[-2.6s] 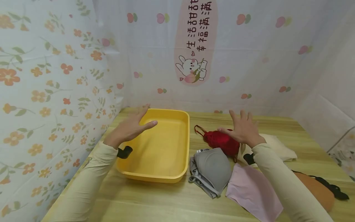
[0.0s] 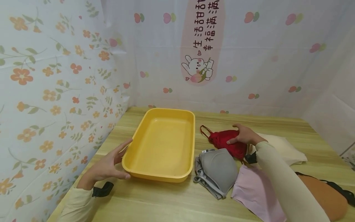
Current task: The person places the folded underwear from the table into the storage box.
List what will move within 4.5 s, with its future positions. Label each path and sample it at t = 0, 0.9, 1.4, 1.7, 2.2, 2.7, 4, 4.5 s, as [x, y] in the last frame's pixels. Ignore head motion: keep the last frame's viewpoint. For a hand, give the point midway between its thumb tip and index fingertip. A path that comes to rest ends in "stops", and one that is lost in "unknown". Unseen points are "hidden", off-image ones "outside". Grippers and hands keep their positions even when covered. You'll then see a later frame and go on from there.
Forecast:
red lace bra: [230, 142] [230, 139] [230, 137] [227, 133] [221, 123] [207, 111] [166, 121] [161, 128]
right hand: [232, 134] [232, 131] [232, 127] [230, 122] [224, 110] [212, 98] [171, 109] [167, 120]

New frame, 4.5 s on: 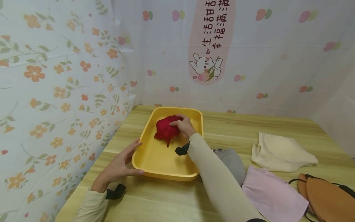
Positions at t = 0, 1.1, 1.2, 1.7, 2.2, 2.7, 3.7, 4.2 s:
right hand: [174, 119] [172, 123] [174, 121] [187, 116] [204, 133] [220, 149] [225, 154] [225, 151]

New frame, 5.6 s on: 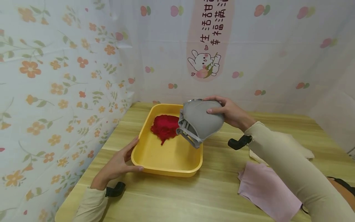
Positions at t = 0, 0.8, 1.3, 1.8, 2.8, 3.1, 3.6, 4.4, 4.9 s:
gray bra: [200, 120] [178, 108] [169, 113] [167, 116] [168, 119] stops
right hand: [206, 105] [186, 99] [180, 106] [178, 110] [177, 115] [183, 111] [194, 100] [229, 103] [254, 115]

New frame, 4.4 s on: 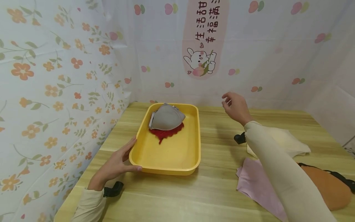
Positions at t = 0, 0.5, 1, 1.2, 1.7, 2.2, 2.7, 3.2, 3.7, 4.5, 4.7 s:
cream bra: [281, 142] [281, 142] [281, 142] [281, 142] [275, 144] [276, 142] [274, 138] [266, 126] [258, 121] [243, 113] [234, 113]
right hand: [225, 100] [250, 111] [278, 124] [282, 129] [283, 133] [278, 131] [276, 125] [270, 112] [261, 106] [252, 93] [244, 92]

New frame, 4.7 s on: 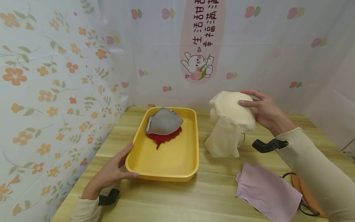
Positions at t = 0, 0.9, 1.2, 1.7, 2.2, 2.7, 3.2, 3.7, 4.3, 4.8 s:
cream bra: [231, 118] [192, 108] [187, 111] [169, 123] [167, 141] [165, 153] stops
right hand: [241, 95] [201, 84] [194, 89] [177, 102] [173, 123] [169, 143] [175, 139] [190, 131] [221, 140] [247, 164]

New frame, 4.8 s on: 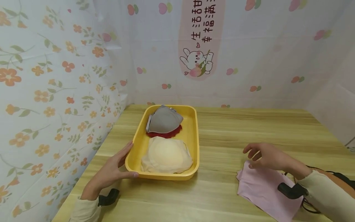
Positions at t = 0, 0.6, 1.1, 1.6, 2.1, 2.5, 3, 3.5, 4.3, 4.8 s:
pink bra: [268, 192] [267, 189] [267, 186] [260, 173] [248, 154] [231, 140] [205, 136] [181, 140] [162, 150] [163, 153]
right hand: [248, 161] [264, 173] [263, 170] [264, 156] [254, 141] [237, 126] [214, 123] [192, 129] [170, 137] [179, 137]

